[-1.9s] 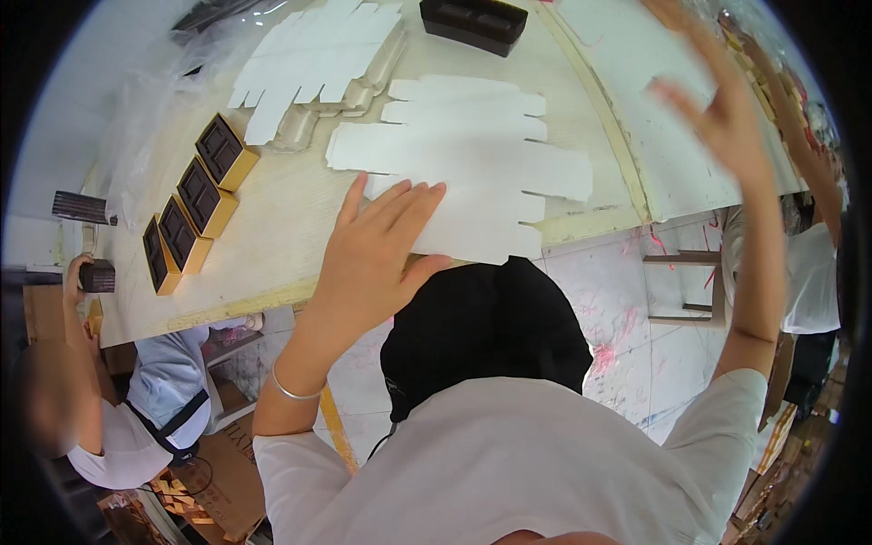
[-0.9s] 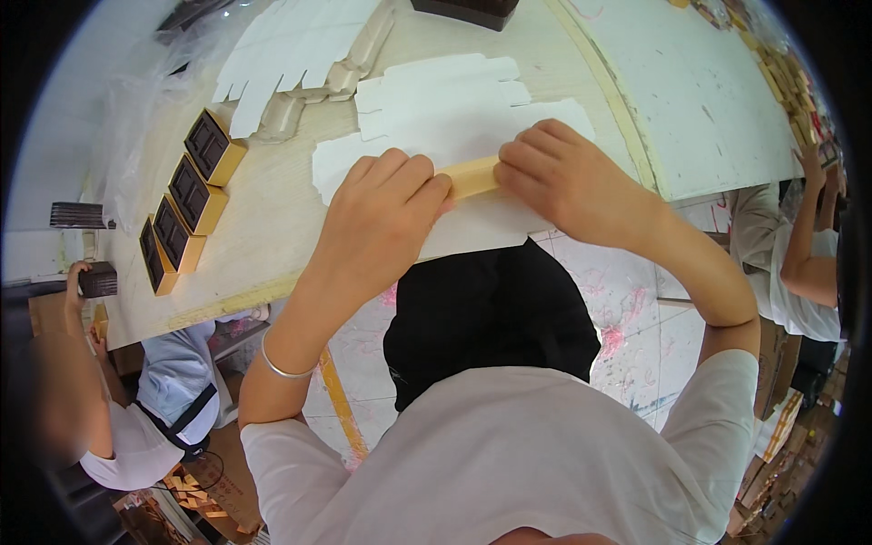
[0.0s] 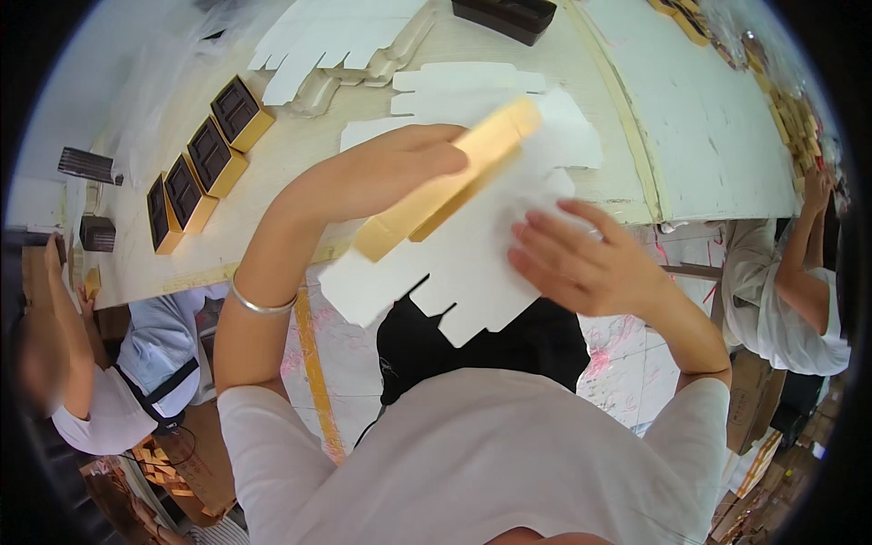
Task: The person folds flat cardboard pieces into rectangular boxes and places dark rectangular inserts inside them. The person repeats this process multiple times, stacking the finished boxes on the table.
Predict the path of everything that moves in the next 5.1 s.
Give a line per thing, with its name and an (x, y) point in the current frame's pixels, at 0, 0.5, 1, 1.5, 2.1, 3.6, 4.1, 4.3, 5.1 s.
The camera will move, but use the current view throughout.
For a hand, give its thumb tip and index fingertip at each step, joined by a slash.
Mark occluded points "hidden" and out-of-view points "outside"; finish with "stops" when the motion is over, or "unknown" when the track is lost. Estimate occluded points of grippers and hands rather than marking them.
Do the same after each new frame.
white and gold cardboard box blank: (463, 225) (465, 215) (462, 207) (491, 180) (468, 169) (467, 159) (476, 195) (467, 199) (444, 170)
left hand: (459, 153)/(471, 150) (460, 179)/(474, 155) (446, 182)/(474, 143) (460, 269)/(476, 221) (487, 230)/(476, 220) (467, 233)/(457, 221) (432, 229)/(435, 211) (435, 219)/(441, 197) (462, 245)/(454, 237)
right hand: (539, 276)/(523, 249) (493, 265)/(487, 247) (478, 254)/(464, 240) (507, 231)/(528, 214) (521, 251)/(503, 220) (490, 237)/(478, 217) (518, 224)/(494, 193) (546, 203)/(512, 185) (484, 237)/(489, 226)

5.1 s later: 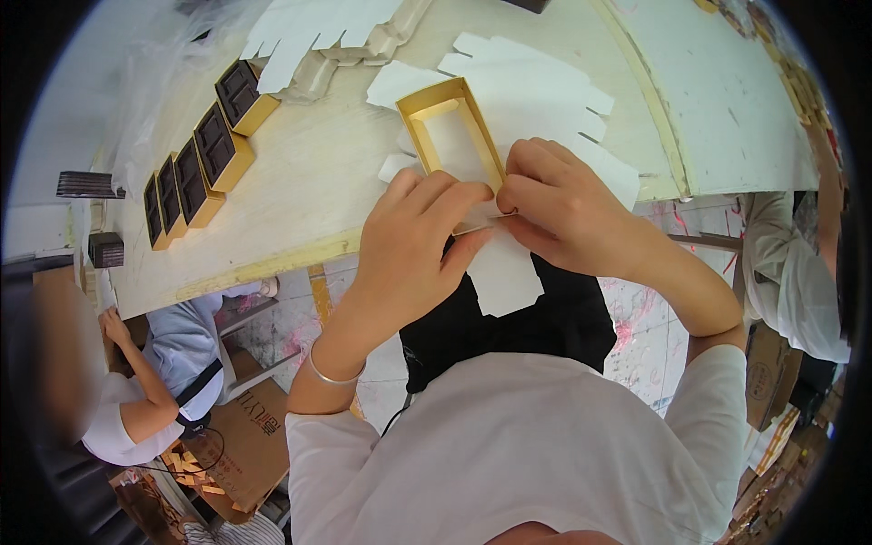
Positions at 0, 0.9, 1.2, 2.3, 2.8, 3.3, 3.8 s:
white and gold cardboard box blank: (461, 150) (440, 152) (447, 151) (499, 146) (495, 160) (515, 172) (510, 174)
dark rectangular plastic insert: (527, 4) (527, 4) (527, 4) outside (564, 148) (516, 161) (507, 166)
left hand: (485, 229)/(476, 222) (462, 217)/(442, 183) (466, 219)/(455, 200) (483, 213)/(446, 174) (459, 210)/(447, 107) (465, 214)/(460, 124) (471, 217)/(469, 122)
right hand: (508, 219)/(513, 208) (490, 219)/(490, 176) (486, 232)/(481, 214) outside (578, 95)/(593, 109) (605, 181)/(554, 148) (574, 240)/(555, 155)

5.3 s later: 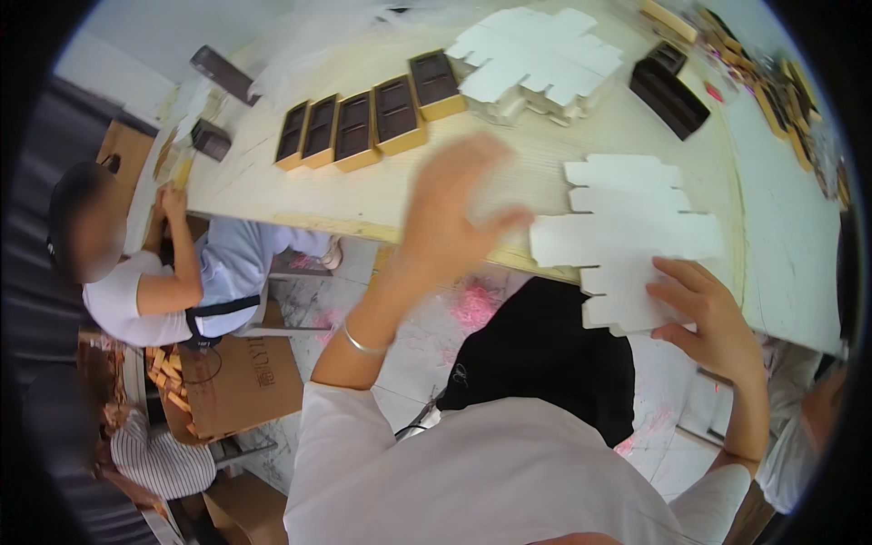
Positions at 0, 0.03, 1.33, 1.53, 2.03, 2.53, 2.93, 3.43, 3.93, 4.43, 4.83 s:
bunch of gold boxes with dark inserts: (362, 125) (362, 125) (333, 197) (340, 208) (364, 159) hidden hidden hidden hidden hidden hidden
white and gold cardboard box blank: (625, 241) (625, 241) (625, 241) (625, 241) (625, 241) (625, 241) (624, 235) (623, 235) (625, 228) (637, 230) (613, 267)
left hand: (522, 228)/(507, 167) (477, 186)/(449, 130) (297, 234)/(278, 231) (309, 237)/(291, 232) (293, 225)/(313, 201) unknown
right hand: (654, 346)/(653, 293) (657, 346)/(655, 293) (422, 212)/(408, 192) (418, 228)/(402, 208) (415, 199)/(395, 176) unknown

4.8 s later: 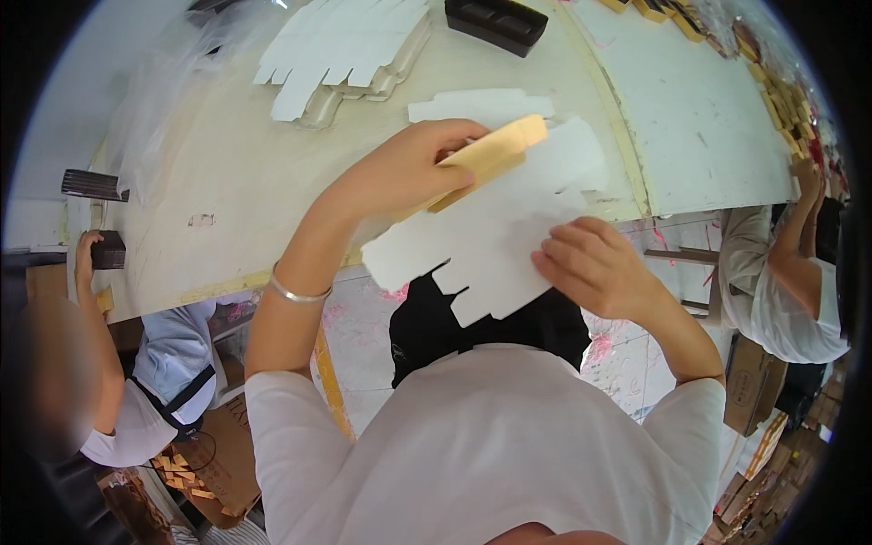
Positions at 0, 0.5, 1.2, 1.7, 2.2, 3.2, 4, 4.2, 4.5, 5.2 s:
white and gold cardboard box blank: (484, 218) (482, 210) (476, 234) (475, 167) (481, 171) (508, 163) (496, 171) (497, 167) (493, 160) (484, 167)
left hand: (472, 184)/(491, 148) (477, 176)/(491, 150) (463, 273)/(459, 237) (461, 202)/(455, 189) (460, 196)/(447, 197) (465, 248)/(488, 210) (497, 237)/(494, 229) (500, 224)/(497, 206) (485, 215)/(487, 190) (467, 232)/(470, 221)
right hand: (553, 276)/(537, 256) (497, 272)/(492, 242) (488, 263)/(495, 253) (509, 216)/(502, 198) (508, 191)/(504, 184) (528, 226)/(528, 214) (532, 271)/(510, 235) (516, 234)/(516, 195) (507, 234)/(507, 203) (510, 242)/(500, 226)

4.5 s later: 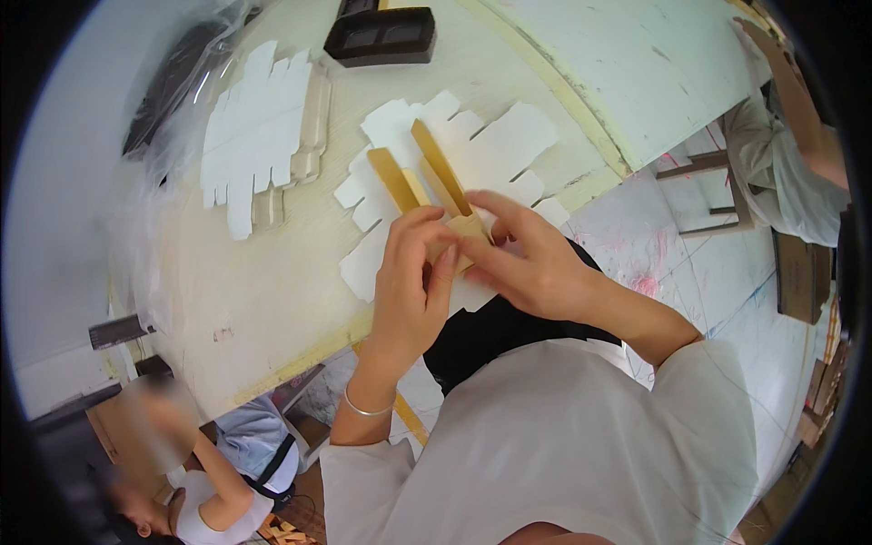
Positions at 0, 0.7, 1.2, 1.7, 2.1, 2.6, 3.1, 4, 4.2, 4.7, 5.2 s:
white and gold cardboard box blank: (433, 198) (432, 203) (435, 183) (420, 220) (404, 204) (407, 229) (395, 218) (414, 202) (414, 207) (447, 221) (443, 222)
dark rectangular plastic insert: (380, 35) (380, 35) (380, 35) hidden hidden hidden hidden (377, 31) (374, 25) (437, 221) (432, 223)
left hand: (450, 252)/(441, 227) (442, 272)/(439, 263) (407, 282)/(407, 241) (444, 296)/(424, 266) (449, 261)/(439, 256) (451, 284)/(436, 269) (438, 268)/(421, 256) (405, 255)/(366, 197) (414, 259)/(371, 196) (435, 263)/(393, 184) (423, 268)/(400, 188)
right hand: (477, 264)/(463, 238) (486, 268)/(469, 257) (497, 208)/(506, 194) (511, 234)/(481, 235) (464, 244)/(457, 241) (479, 277)/(468, 267) (467, 252)/(444, 252) (422, 37)/(422, 25) (420, 19)/outside (449, 158)/(476, 141) (521, 178)/(465, 179)

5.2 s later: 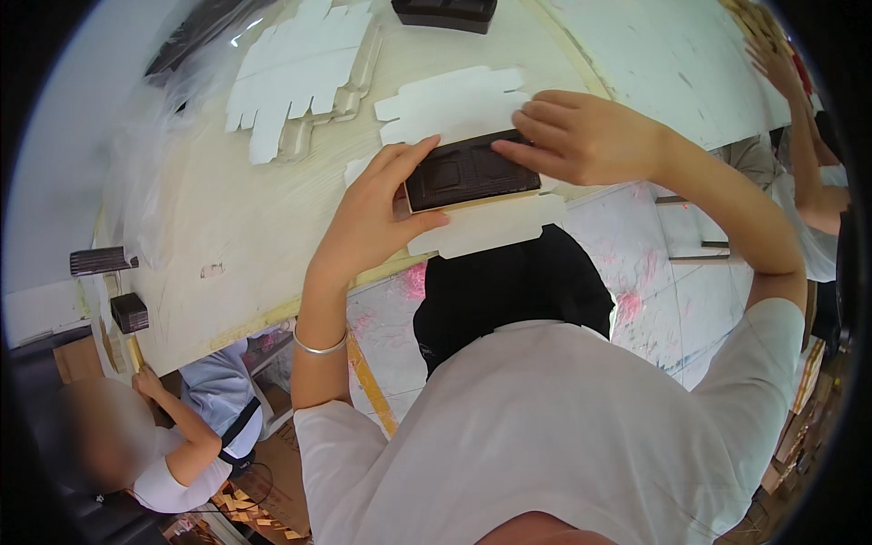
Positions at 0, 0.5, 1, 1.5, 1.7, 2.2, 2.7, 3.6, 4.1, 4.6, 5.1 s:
white and gold cardboard box blank: (473, 178) (467, 187) (451, 188) hidden hidden hidden hidden hidden hidden hidden hidden
dark rectangular plastic insert: (471, 169) (468, 178) (453, 181) hidden hidden hidden hidden hidden hidden hidden hidden
white and gold cardboard box blank: (467, 150) (467, 150) (467, 150) (467, 150) (469, 163) (474, 166) (468, 161) (472, 165) (467, 191) (464, 178) (457, 165)
left hand: (445, 220)/(438, 140) (462, 230)/(451, 148) (463, 235)/(447, 173) (459, 261)/(437, 195) (471, 258)/(450, 213) (466, 243)/(458, 224) (471, 212)/(461, 199) (436, 178)/(437, 172) (472, 167)/(457, 120) (448, 215)/(452, 195) (443, 208)/(437, 196)
right hand: (550, 154)/(502, 142) (531, 233)/(500, 166) (504, 229)/(477, 185) (571, 129)/(545, 51) (534, 263)/(511, 204) (552, 214)/(532, 186) (524, 196)/(512, 179) (527, 286)/(510, 252) (523, 243)/(514, 235) (507, 221)/(484, 202) (504, 188)/(476, 180)

